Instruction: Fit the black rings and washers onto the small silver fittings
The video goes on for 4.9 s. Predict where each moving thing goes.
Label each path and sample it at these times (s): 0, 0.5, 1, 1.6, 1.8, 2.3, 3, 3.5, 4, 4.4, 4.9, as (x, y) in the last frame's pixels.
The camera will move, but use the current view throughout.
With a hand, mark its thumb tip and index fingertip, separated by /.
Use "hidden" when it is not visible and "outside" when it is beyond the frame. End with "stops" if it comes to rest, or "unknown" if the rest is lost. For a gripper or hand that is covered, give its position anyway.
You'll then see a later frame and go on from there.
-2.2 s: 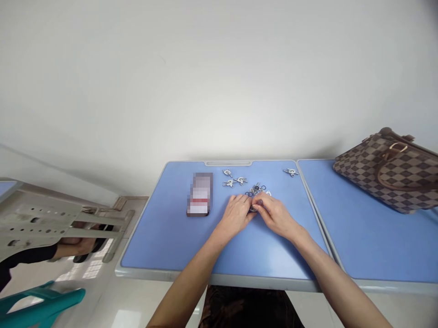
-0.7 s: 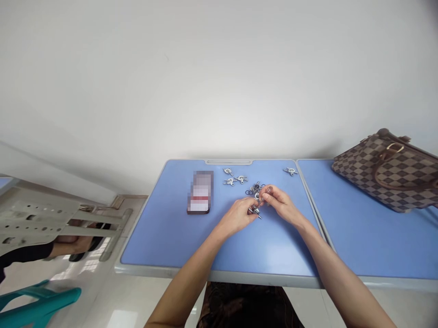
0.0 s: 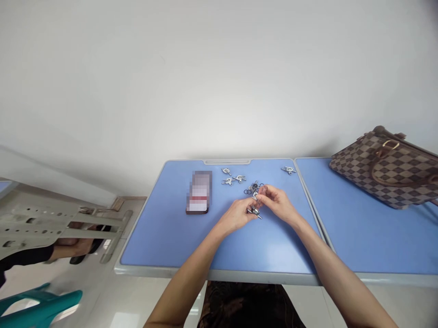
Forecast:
left hand: (257, 216)/(260, 213) (255, 215)/(260, 208) (259, 217)/(260, 208) (260, 218)/(259, 209) (260, 218)/(259, 209) (261, 218)/(261, 206) (260, 218)/(262, 203) (260, 216)/(262, 201) (263, 213)/(261, 199) (262, 209)/(258, 202) (257, 200)/(259, 197)
right hand: (258, 196)/(261, 199) (260, 194)/(259, 197) (262, 193)/(261, 198) (260, 198)/(263, 200) (258, 198)/(265, 201) (259, 196)/(262, 190) (262, 195)/(262, 195) (263, 194)/(262, 194) (274, 187)/(273, 186) (278, 185)/(277, 185) (279, 186)/(277, 186)

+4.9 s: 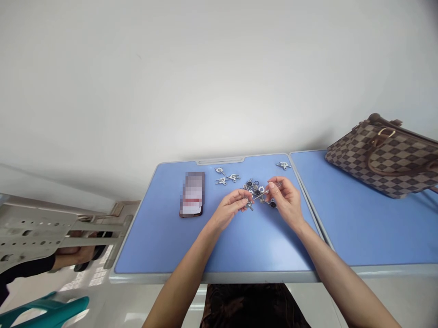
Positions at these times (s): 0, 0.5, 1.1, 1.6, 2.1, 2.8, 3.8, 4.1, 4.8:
small silver fitting: (249, 204) (245, 200) (244, 195) (243, 195) (246, 196) (252, 201) stops
thin metal pin tool: (260, 195) (259, 196) (277, 205) hidden hidden hidden hidden hidden hidden
left hand: (249, 199)/(252, 197) (244, 201)/(248, 190) (245, 197)/(243, 184) (244, 199)/(242, 182) (247, 199)/(248, 187) (250, 206)/(260, 194) (245, 203)/(255, 189) stops
right hand: (271, 184)/(270, 184) (270, 185)/(268, 184) (274, 185)/(270, 185) (251, 203)/(252, 209) (248, 204)/(249, 209) (253, 202)/(247, 201) (253, 199)/(250, 194) (257, 200)/(254, 193) (257, 204)/(255, 198)

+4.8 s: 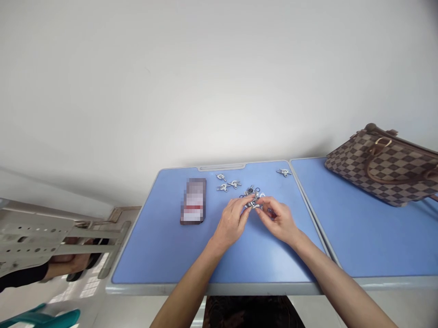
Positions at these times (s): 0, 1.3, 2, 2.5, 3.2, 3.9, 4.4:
small silver fitting: (253, 205) (249, 201) (251, 202) (252, 203) (247, 205) (253, 217) (252, 218)
left hand: (250, 210)/(256, 199) (252, 206)/(248, 201) (248, 205)/(255, 203) (248, 206)/(252, 202) (253, 210)/(253, 204) (258, 223)/(262, 216) (257, 224)/(260, 217)
right hand: (259, 211)/(257, 205) (257, 205)/(251, 199) (258, 202)/(254, 201) (258, 202)/(254, 201) (260, 205)/(259, 199) (267, 203)/(259, 199) (261, 208)/(253, 206)

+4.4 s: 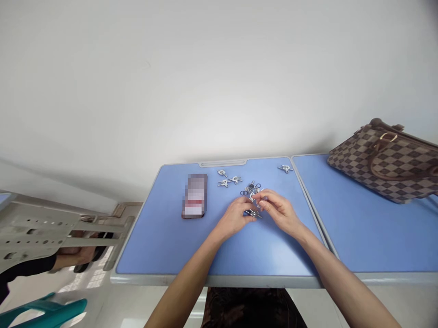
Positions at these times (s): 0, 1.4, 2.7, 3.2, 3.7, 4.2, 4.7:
right hand: (262, 202)/(253, 200) (256, 206)/(249, 194) (255, 212)/(247, 206) (267, 200)/(260, 192) (266, 203)/(257, 197) (261, 206)/(255, 203) (260, 203)/(261, 203)

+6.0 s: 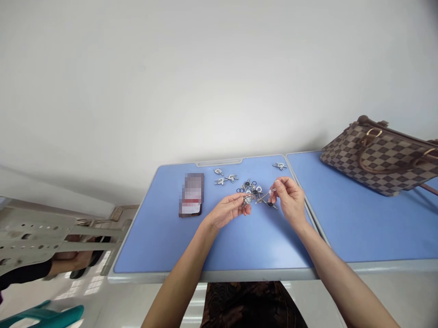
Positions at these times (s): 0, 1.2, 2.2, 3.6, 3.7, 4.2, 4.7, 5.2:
small silver fitting: (247, 200) (249, 202) (249, 202) (247, 210) (247, 210) (247, 209) stops
left hand: (244, 198)/(252, 198) (247, 203)/(256, 198) (250, 208)/(256, 200) (252, 217)/(252, 209) (253, 218)/(252, 210) (253, 215)/(251, 211) (253, 211)/(253, 208) (252, 210)/(252, 208)
right hand: (276, 181)/(276, 186) (270, 184)/(271, 187) (262, 190)/(264, 192) (256, 200)/(255, 193) (256, 199)/(256, 193) (256, 201)/(251, 190) (255, 201)/(252, 195) (254, 203)/(249, 198)

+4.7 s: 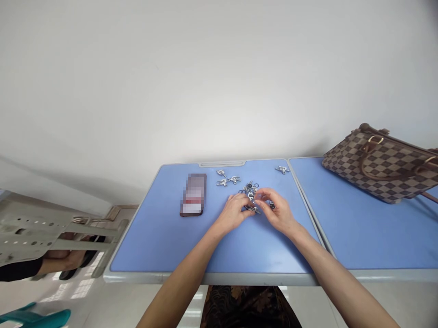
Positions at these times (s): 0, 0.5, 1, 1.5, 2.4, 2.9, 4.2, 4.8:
right hand: (258, 201)/(255, 195) (257, 203)/(253, 198) (257, 203)/(248, 196) (255, 203)/(247, 198) (256, 202)/(249, 192) (257, 202)/(249, 200) (253, 202)/(258, 205) (257, 203)/(247, 195)

